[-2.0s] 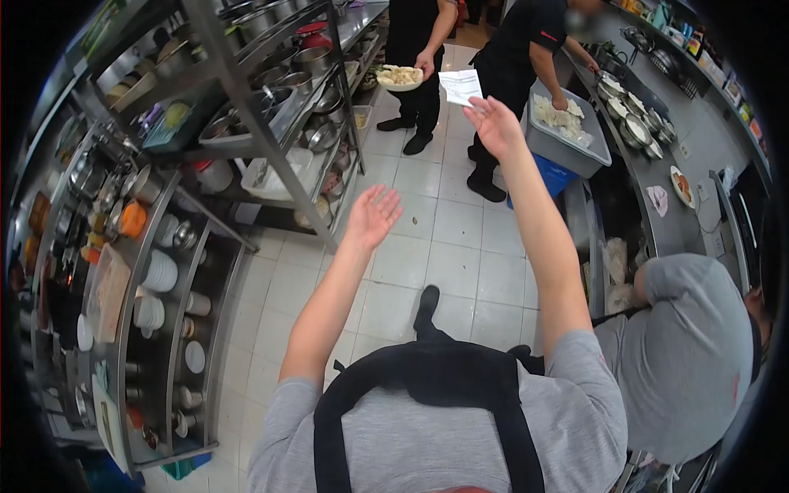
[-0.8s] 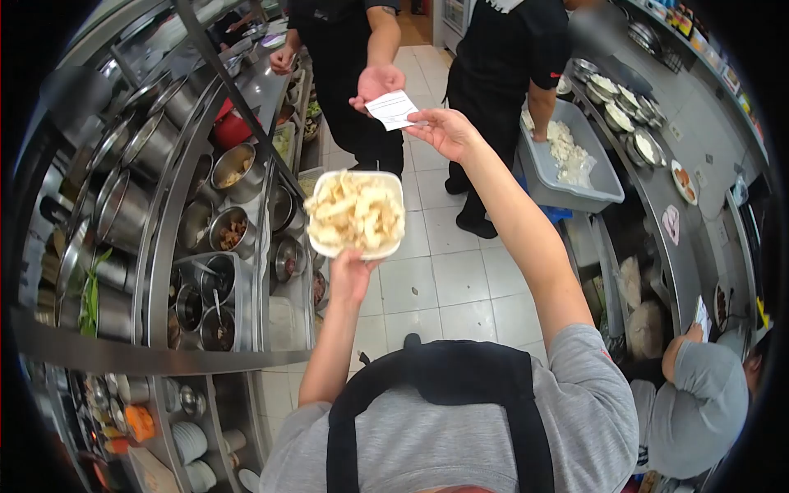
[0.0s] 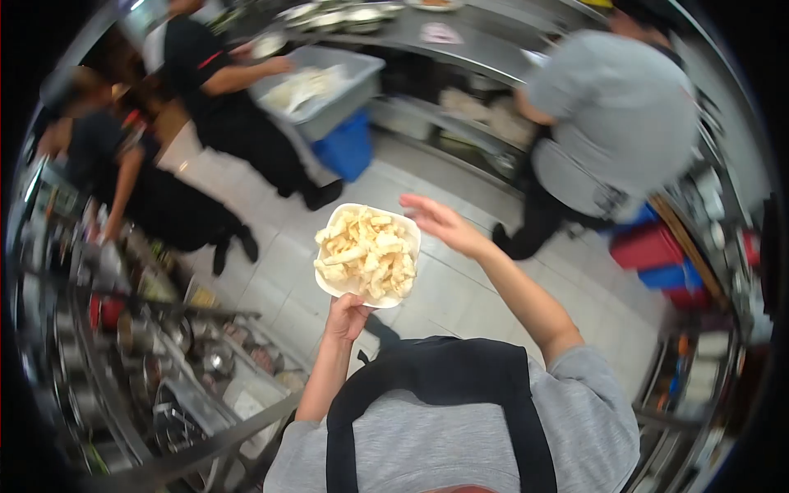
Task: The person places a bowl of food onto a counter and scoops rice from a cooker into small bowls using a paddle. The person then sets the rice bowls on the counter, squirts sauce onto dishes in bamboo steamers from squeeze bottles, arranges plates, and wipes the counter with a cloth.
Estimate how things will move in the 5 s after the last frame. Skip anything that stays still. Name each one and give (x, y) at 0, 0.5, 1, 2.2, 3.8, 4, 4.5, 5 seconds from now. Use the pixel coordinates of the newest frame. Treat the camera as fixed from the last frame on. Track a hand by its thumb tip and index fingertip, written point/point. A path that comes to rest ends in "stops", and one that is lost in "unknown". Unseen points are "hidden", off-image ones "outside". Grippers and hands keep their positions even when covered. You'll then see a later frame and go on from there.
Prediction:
white square dish of pale fried food: (366, 254) (391, 244) (355, 219) (592, 202) (639, 239) stops
white plastic rice paddle: hidden hidden hidden hidden hidden (490, 31) (460, 17) (430, 28)
small white bowl: hidden (451, 59) (451, 59) (451, 59) (451, 59) (425, 36) (408, 31) (426, 41)
left hand: (354, 290)/(352, 257) (425, 251)/(440, 244) (331, 229)/(361, 235) (573, 186)/(575, 191) (401, 56)/(392, 53) (400, 54)/(395, 49) (399, 54)/(394, 49) (423, 47)/(424, 48)
right hand: (402, 219)/(394, 189) (454, 279)/(491, 269) (379, 277)/(398, 270) (596, 235)/(601, 234) (585, 97)/(594, 94) (499, 31)/(497, 26) (471, 16)/(465, 13) (438, 25)/(430, 22)

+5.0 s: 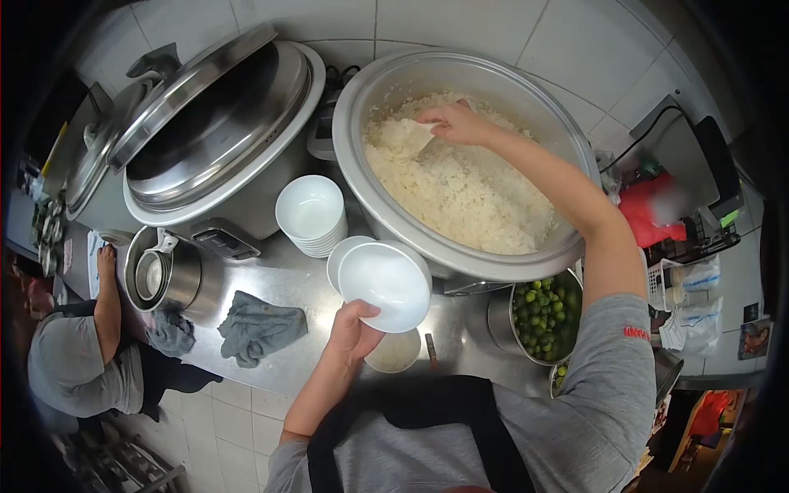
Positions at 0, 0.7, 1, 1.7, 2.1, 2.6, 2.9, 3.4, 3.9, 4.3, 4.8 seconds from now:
white plastic rice paddle: (417, 133) (385, 130) (427, 169) (464, 185) (501, 212) (490, 82) (497, 178) (510, 212) (530, 111) (471, 114) (478, 99)
small white bowl: (383, 287) (312, 241) (293, 237) (382, 118) (401, 113) (442, 125) (433, 124) (416, 123) (445, 140) (442, 124) (422, 113)
left hand: (374, 308)/(387, 265) (240, 257)/(288, 205) (226, 253)/(273, 206) (314, 106)/(373, 91) (372, 81)/(393, 90) (410, 89)/(434, 103) unknown
right hand: (436, 125)/(417, 116) (422, 112)/(410, 111) (452, 168)/(449, 168) (490, 187)/(458, 173) (526, 213)/(497, 204) (541, 117)/(514, 89) (524, 177)/(494, 161) (528, 217)/(496, 198) (566, 124)/(538, 95) (526, 167)/(500, 119) (540, 124)/(517, 73)

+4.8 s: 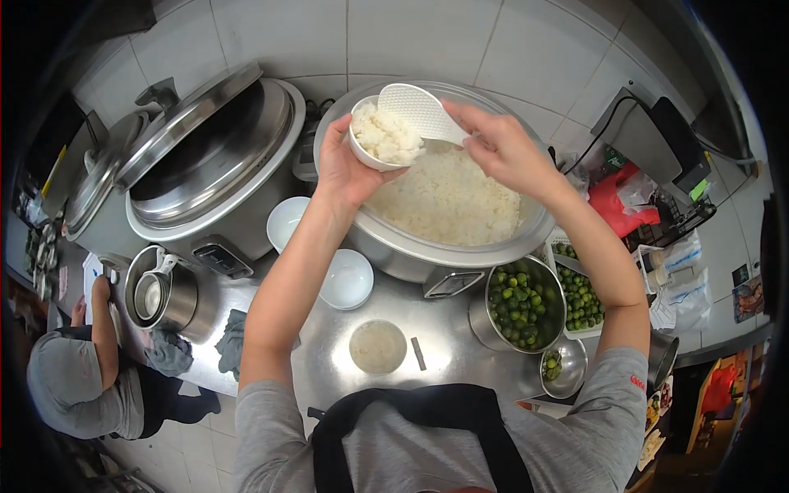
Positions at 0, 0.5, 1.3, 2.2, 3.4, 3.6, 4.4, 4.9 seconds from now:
white plastic rice paddle: (425, 115) (422, 202) (441, 120) (411, 112) (452, 94) (460, 122) (425, 131) (594, 276)
small white bowl: (385, 133) (361, 137) (406, 141) (392, 131) (408, 131) (410, 121) (380, 134) (553, 251)
left hand: (349, 109)/(381, 107) (323, 118)/(355, 113) (373, 116)/(399, 116) (352, 114)/(384, 103) (363, 103)/(401, 105) (360, 94)/(399, 91) (342, 110)/(383, 95) (511, 231)/(533, 202)
right hand: (477, 126)/(454, 89) (451, 193)/(430, 186) (494, 137)/(471, 108) (456, 157)/(446, 112) (483, 147)/(467, 110) (469, 156)/(461, 126) (468, 188)/(454, 144) (547, 338)/(579, 294)

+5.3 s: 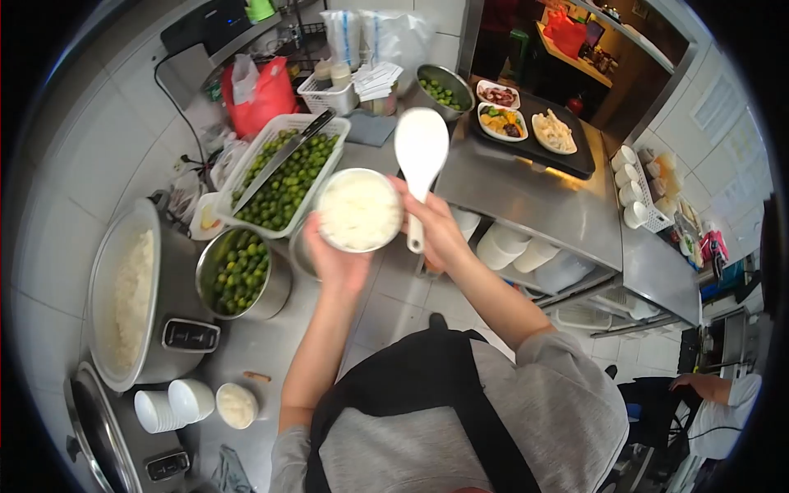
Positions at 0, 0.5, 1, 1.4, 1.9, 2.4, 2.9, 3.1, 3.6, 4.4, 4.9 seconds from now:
white plastic rice paddle: (420, 160) (568, 175) (564, 120) (442, 103) (488, 150) (541, 163) (547, 139) (456, 129) (116, 277) (125, 239) (138, 238)
small white bowl: (357, 211) (530, 179) (545, 174) stops
small white bowl of rice: (237, 405) (237, 405) (237, 405) (234, 405) (240, 407) (462, 192) (509, 172) stops
small white bowl: (184, 401) (184, 401) (184, 401) (184, 401) (184, 401) (184, 401) (184, 401) (184, 401) (189, 396) (174, 436) (163, 420)
left hand: (313, 209)/(343, 185) (498, 157)/(518, 166) (362, 441)/(359, 431) (251, 410)/(200, 415) (252, 402)/(208, 410) (469, 207)/(446, 160) (479, 189)/(466, 149) (231, 288)/(222, 285) (184, 416)/(170, 410) (164, 436)/(162, 413) (152, 435)/(146, 401)
right hand: (406, 191)/(395, 174) (548, 180)/(544, 178) (538, 131)/(538, 120) (417, 130)/(421, 106) (475, 171)/(470, 164) (532, 181)/(526, 178) (530, 160)/(523, 153) (455, 157)/(449, 144) (150, 262)/(137, 258) (128, 232)/(127, 230) (137, 230)/(134, 234)

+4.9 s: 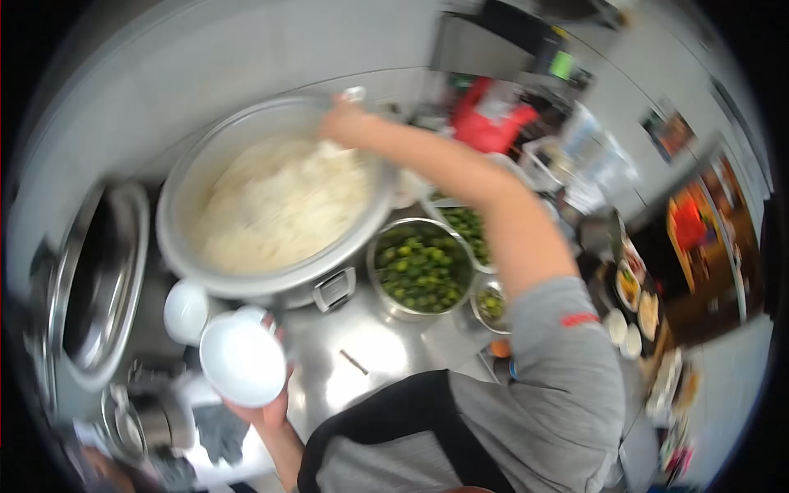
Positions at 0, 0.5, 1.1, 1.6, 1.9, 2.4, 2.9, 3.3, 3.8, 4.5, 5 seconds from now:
white plastic rice paddle: (334, 142) (344, 148) (299, 183) (287, 154) (306, 169) (238, 211) (282, 233) (285, 221) (299, 215) (255, 150) (305, 218)
small white bowl: (243, 361) (220, 257) (180, 261) (166, 244) (152, 245) (158, 222) (161, 219) (164, 215) (180, 209) (206, 204) (205, 198)
left hand: (212, 370)/(232, 324) (260, 280)/(170, 271) (199, 290)/(140, 274) (186, 250)/(128, 259) (165, 251)/(119, 258) (177, 216)/(133, 220) (184, 211)/(137, 216) (187, 211)/(138, 212) (176, 203)/(156, 202) (161, 205)/(194, 189) (159, 209)/(190, 186)
right hand: (342, 134)/(332, 133) (350, 133)/(349, 134) (314, 157)/(309, 158) (298, 136)/(294, 137) (302, 185)/(298, 189) (242, 200)/(240, 198) (301, 202)/(288, 209) (305, 200)/(285, 208) (321, 205)/(330, 207) (285, 142)/(268, 133) (318, 201)/(304, 203)

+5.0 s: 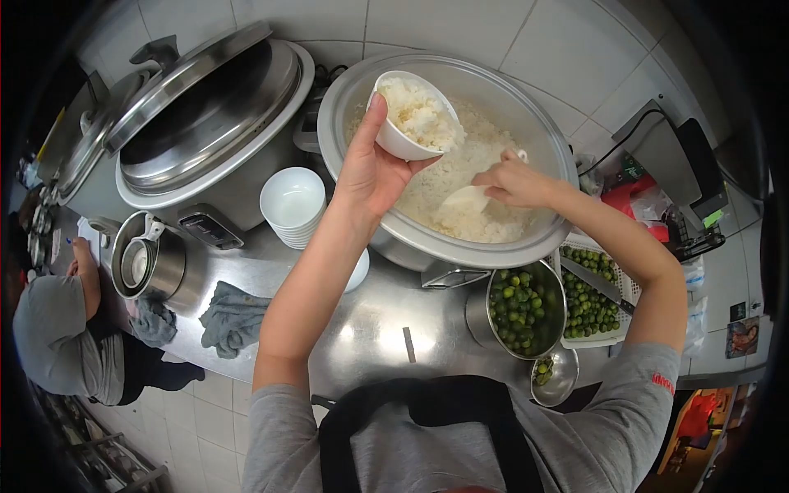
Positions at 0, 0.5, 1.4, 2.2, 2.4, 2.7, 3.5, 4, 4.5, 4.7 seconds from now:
white plastic rice paddle: (470, 198) (485, 212) (507, 103) (502, 111) (497, 111) (488, 120) (610, 192) (664, 361) (634, 451) (632, 465)
small white bowl: (414, 116) (410, 117) (440, 118) (450, 117) (451, 125) (447, 132) (515, 182) (617, 333) (607, 448) (611, 453)
left hand: (377, 90)/(405, 92) (374, 89)/(400, 93) (388, 78)/(437, 85) (401, 75)/(442, 83) (409, 78)/(446, 91) (402, 82)/(447, 97) (485, 136)/(516, 133) (623, 314)/(632, 300) (631, 426)/(624, 435) (629, 436)/(622, 442)
right hand: (491, 193)/(477, 185) (502, 207)/(490, 205) (531, 164)/(526, 119) (505, 166)/(512, 124) (513, 162)/(512, 117) (538, 179)/(520, 134) (607, 265)/(633, 216) (639, 390)/(653, 364) (619, 472)/(630, 459) (612, 487)/(625, 476)

